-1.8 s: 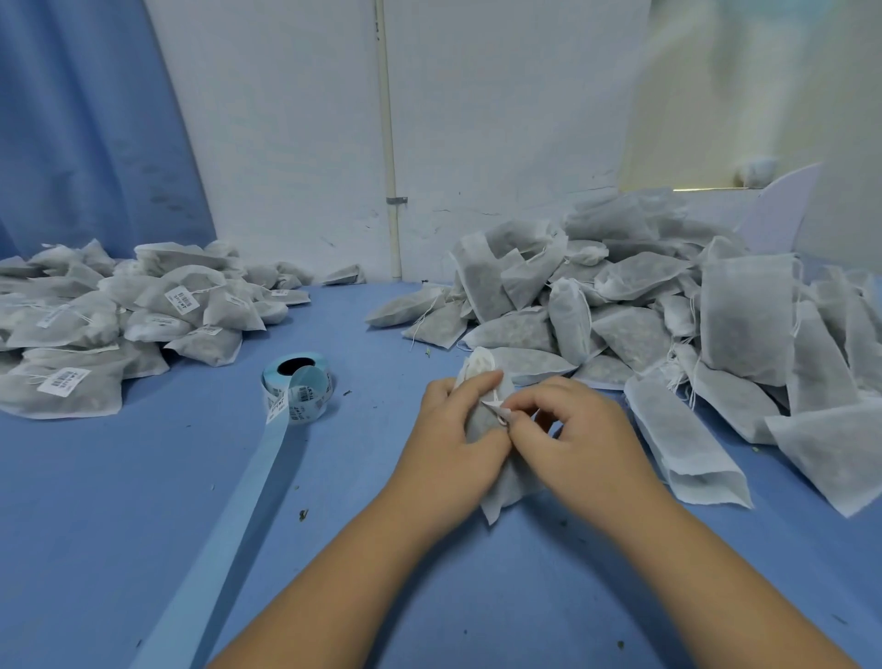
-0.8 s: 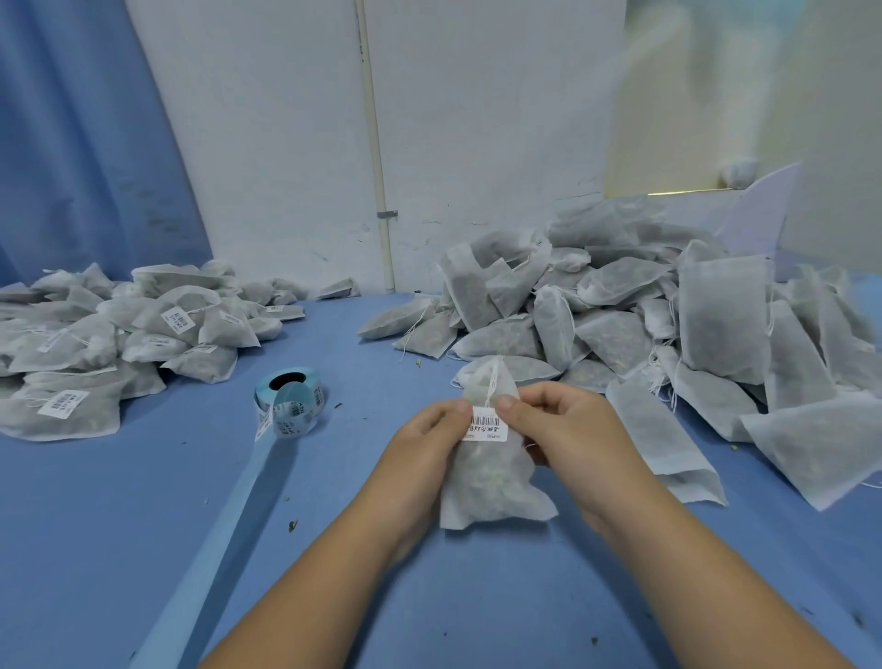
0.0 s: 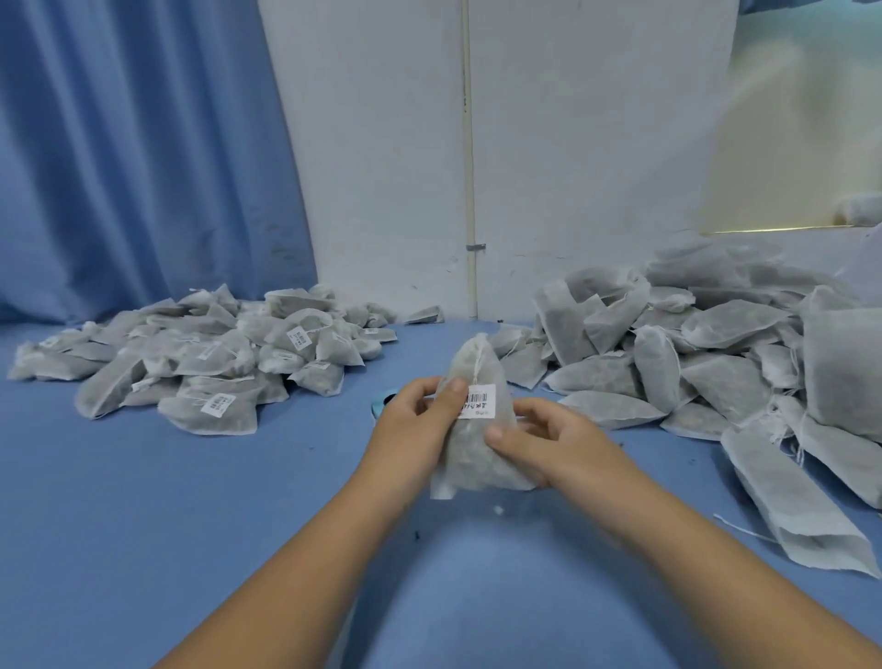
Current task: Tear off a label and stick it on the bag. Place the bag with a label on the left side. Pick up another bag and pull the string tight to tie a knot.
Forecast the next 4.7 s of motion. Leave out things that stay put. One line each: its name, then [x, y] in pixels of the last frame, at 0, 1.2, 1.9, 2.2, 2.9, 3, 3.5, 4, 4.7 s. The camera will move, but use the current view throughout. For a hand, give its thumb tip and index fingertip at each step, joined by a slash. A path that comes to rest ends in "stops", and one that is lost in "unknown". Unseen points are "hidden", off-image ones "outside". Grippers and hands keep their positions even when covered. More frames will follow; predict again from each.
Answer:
white filled drawstring bag: [797, 499] [797, 499] [797, 499] [797, 499] [786, 497] [778, 497] [704, 497] [659, 465] [635, 488]
left hand: [460, 379]/[466, 389] [284, 375]/[294, 371] [519, 368]/[533, 369] [609, 432]/[624, 425] [606, 474]/[629, 464] [606, 473]/[629, 463] [691, 511]/[712, 425] [677, 459]/[643, 393] [624, 463]/[640, 434]
right hand: [483, 430]/[482, 409] [332, 324]/[330, 327] [561, 406]/[545, 403] [702, 452]/[681, 445] [762, 517]/[784, 486] [788, 513]/[779, 480] [699, 472]/[681, 437] [667, 456]/[662, 441] [702, 442]/[693, 474]

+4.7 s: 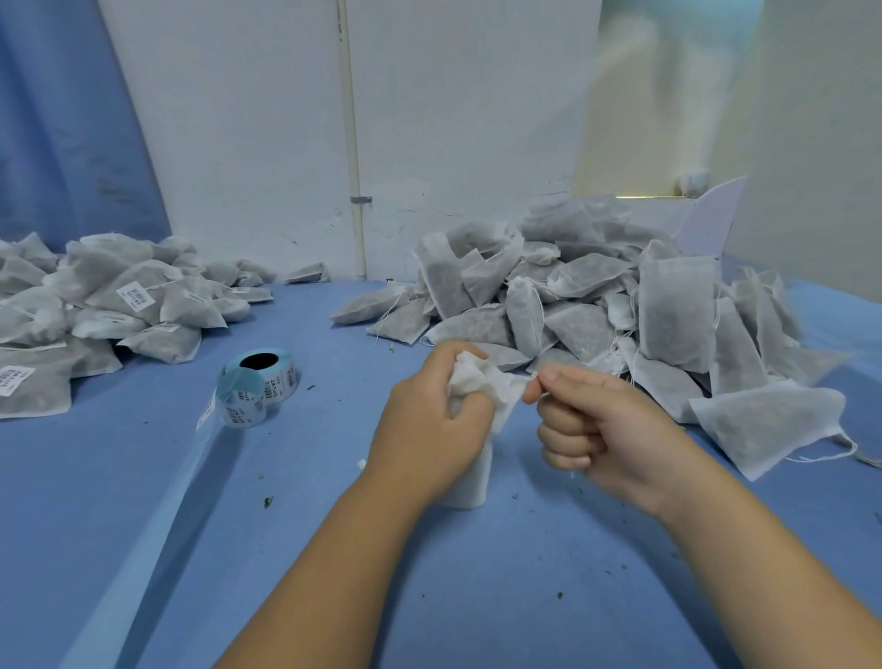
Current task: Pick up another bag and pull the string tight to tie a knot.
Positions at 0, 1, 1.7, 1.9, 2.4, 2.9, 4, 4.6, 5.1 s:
white filled drawstring bag: [475, 421] [548, 448] [498, 501] [467, 493] [457, 475] [462, 468] [488, 493] [486, 481] [479, 495]
left hand: [472, 400]/[488, 371] [575, 432]/[573, 423] [575, 387]/[550, 434] [533, 374]/[514, 410] [491, 356]/[507, 379] [472, 339]/[499, 356] [514, 378]/[534, 408] [489, 366]/[509, 389] [502, 378]/[509, 405]
right hand: [540, 373]/[531, 403] [666, 322]/[706, 377] [624, 339]/[640, 370] [583, 362]/[611, 383] [526, 363]/[545, 376] [519, 356]/[531, 374] [509, 365]/[510, 370] [512, 369]/[508, 377] [503, 390]/[501, 401]

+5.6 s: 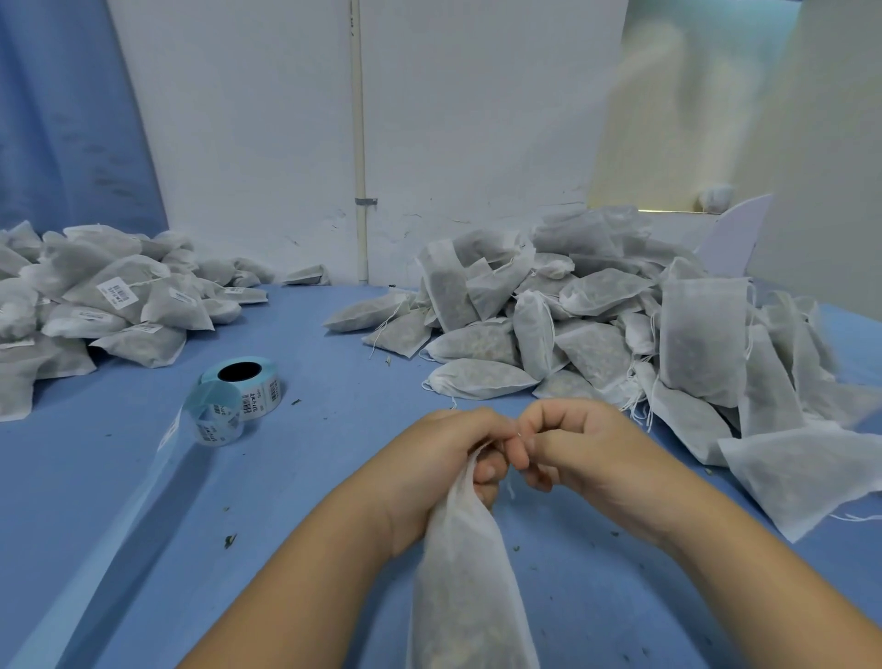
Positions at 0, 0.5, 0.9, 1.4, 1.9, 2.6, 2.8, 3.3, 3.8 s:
left hand: [517, 430]/[517, 468] [512, 426]/[511, 448] [517, 406]/[515, 433] [509, 411]/[500, 454] [507, 430]/[491, 465] [507, 422]/[497, 460] [504, 422]/[494, 457] [516, 449]/[507, 467] [523, 442]/[521, 454]
right hand: [521, 455]/[514, 461] [530, 454]/[527, 458] [514, 434]/[515, 442] [499, 440]/[498, 427] [493, 446]/[491, 457] [495, 442]/[491, 453] [494, 441]/[491, 453] [503, 442]/[503, 454] [509, 432]/[503, 436]

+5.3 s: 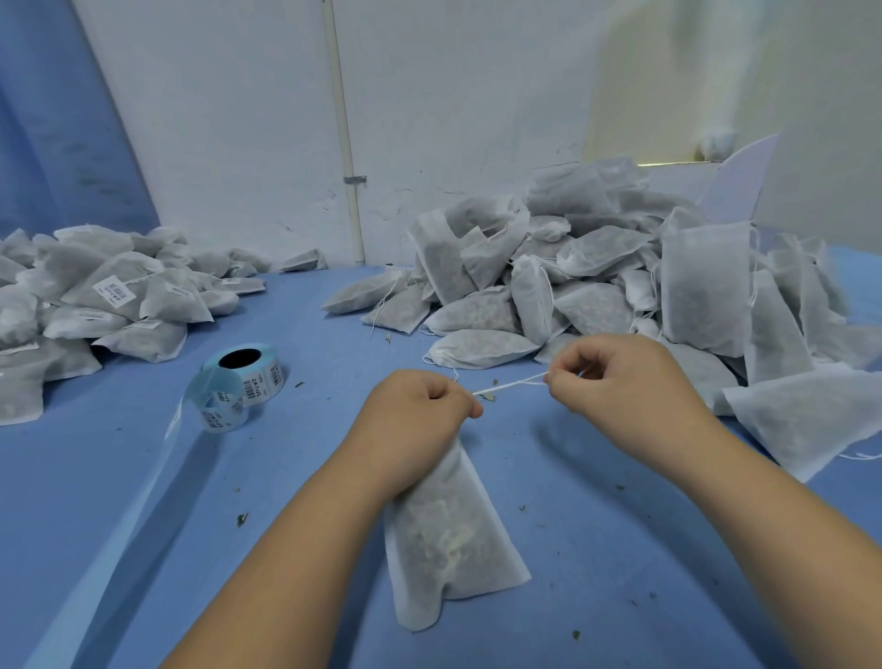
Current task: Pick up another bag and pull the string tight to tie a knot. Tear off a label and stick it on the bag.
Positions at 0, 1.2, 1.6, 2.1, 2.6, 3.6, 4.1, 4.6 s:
white filled drawstring bag: [448, 531] [464, 456] [459, 444] [450, 386] [247, 330] [124, 437] [149, 450] [154, 451]
blue label roll with trailing backing strip: [240, 381] [240, 381] [240, 381] [240, 381] [220, 383] [183, 387] [181, 378] [177, 378]
white barcode label: hidden hidden hidden hidden hidden [215, 394] [208, 406] [205, 418]
left hand: [465, 391]/[485, 413] [447, 367]/[453, 402] [434, 356]/[458, 383] [457, 375]/[493, 377] [240, 331]/[252, 317] [101, 423]/[117, 395] [147, 443]/[182, 434] [166, 441]/[180, 450]
right hand: [549, 376]/[551, 393] [483, 425]/[487, 432] [475, 436]/[468, 440] [460, 444]/[437, 376] [354, 454]/[336, 393] [237, 433]/[237, 407] [215, 448]/[217, 425] [211, 450]/[213, 441]

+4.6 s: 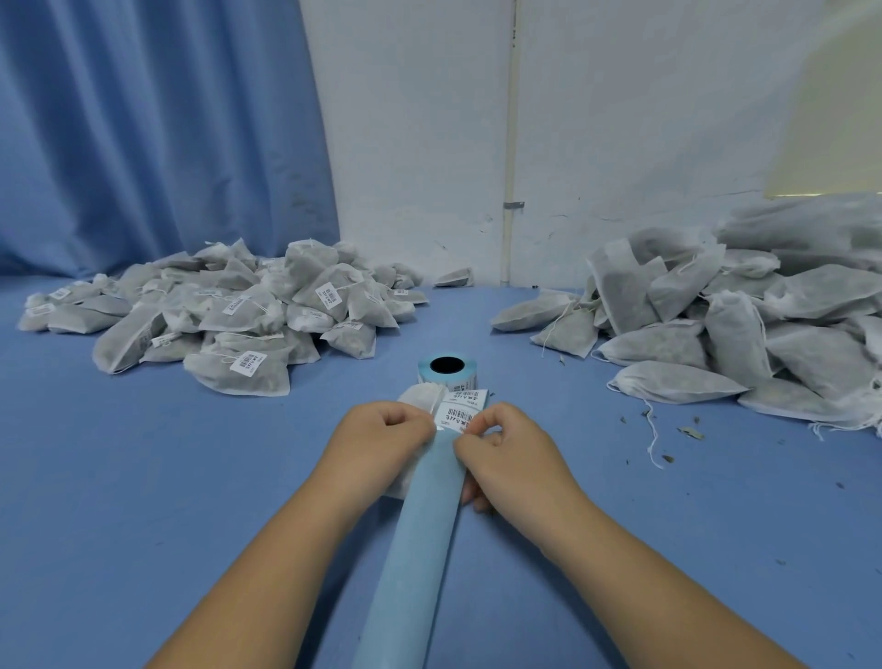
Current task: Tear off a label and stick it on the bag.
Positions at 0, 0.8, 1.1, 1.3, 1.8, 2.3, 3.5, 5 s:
white filled drawstring bag: [415, 439] [433, 426] [434, 427] [436, 425] [438, 426] [437, 423] [655, 350] [713, 429]
white barcode label: [456, 417] [474, 415] [474, 415] [475, 415] [475, 414] [480, 413] [729, 394] [729, 423]
left hand: [423, 432]/[434, 441] [451, 426]/[458, 439] [452, 426]/[459, 442] [454, 428]/[461, 444] [457, 429]/[465, 445] [449, 425]/[454, 442] [625, 340]/[699, 327] [694, 427]/[729, 388]
right hand: [464, 446]/[465, 438] [460, 421]/[469, 430] [464, 418]/[470, 429] [466, 419]/[471, 428] [467, 420]/[472, 426] [485, 428]/[491, 437] [750, 407]/[753, 417] [731, 448]/[726, 441]

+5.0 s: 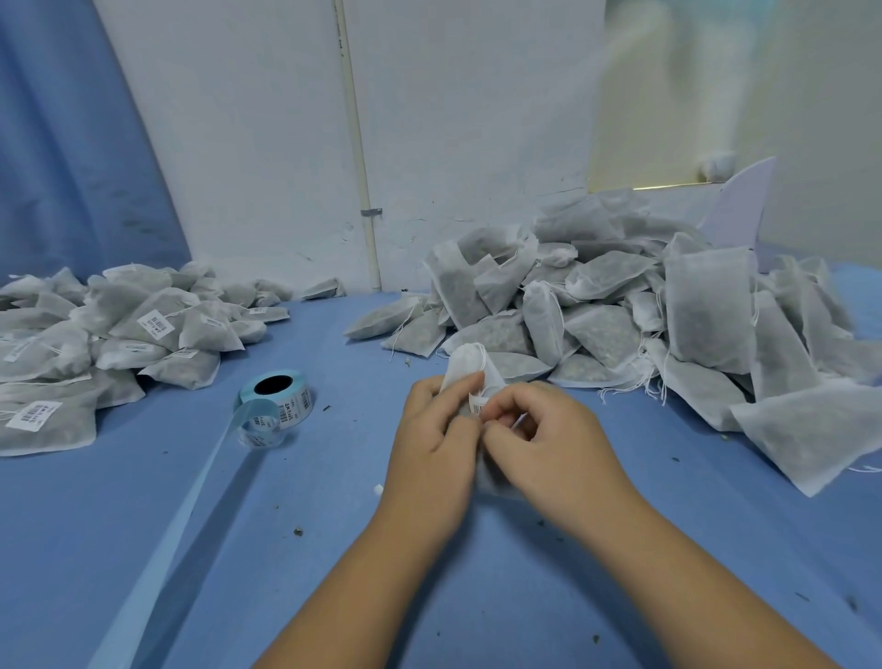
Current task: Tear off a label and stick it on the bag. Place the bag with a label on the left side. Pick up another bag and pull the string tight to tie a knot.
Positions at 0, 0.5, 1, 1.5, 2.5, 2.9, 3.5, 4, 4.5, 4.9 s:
white filled drawstring bag: [478, 414] [485, 422] [506, 438] [488, 433] [242, 376] [128, 385] outside hidden hidden hidden
white barcode label: [481, 407] [479, 408] [503, 416] [485, 423] [242, 360] [124, 363] outside hidden hidden hidden
left hand: [463, 414]/[489, 374] [469, 411]/[453, 349] [491, 408]/[508, 422] [475, 407]/[494, 412] [223, 362]/[228, 337] [92, 390]/[116, 382] [40, 400]/[60, 395] [32, 360]/[49, 350] [360, 340]/[374, 335] [450, 397]/[468, 390]
right hand: [486, 429]/[477, 424] [504, 406]/[503, 385] [504, 415]/[503, 411] [495, 438]/[480, 408] [249, 415]/[245, 403] [165, 390]/[162, 391] outside [142, 323]/[136, 328] [398, 367]/[393, 372] [514, 417]/[504, 415]

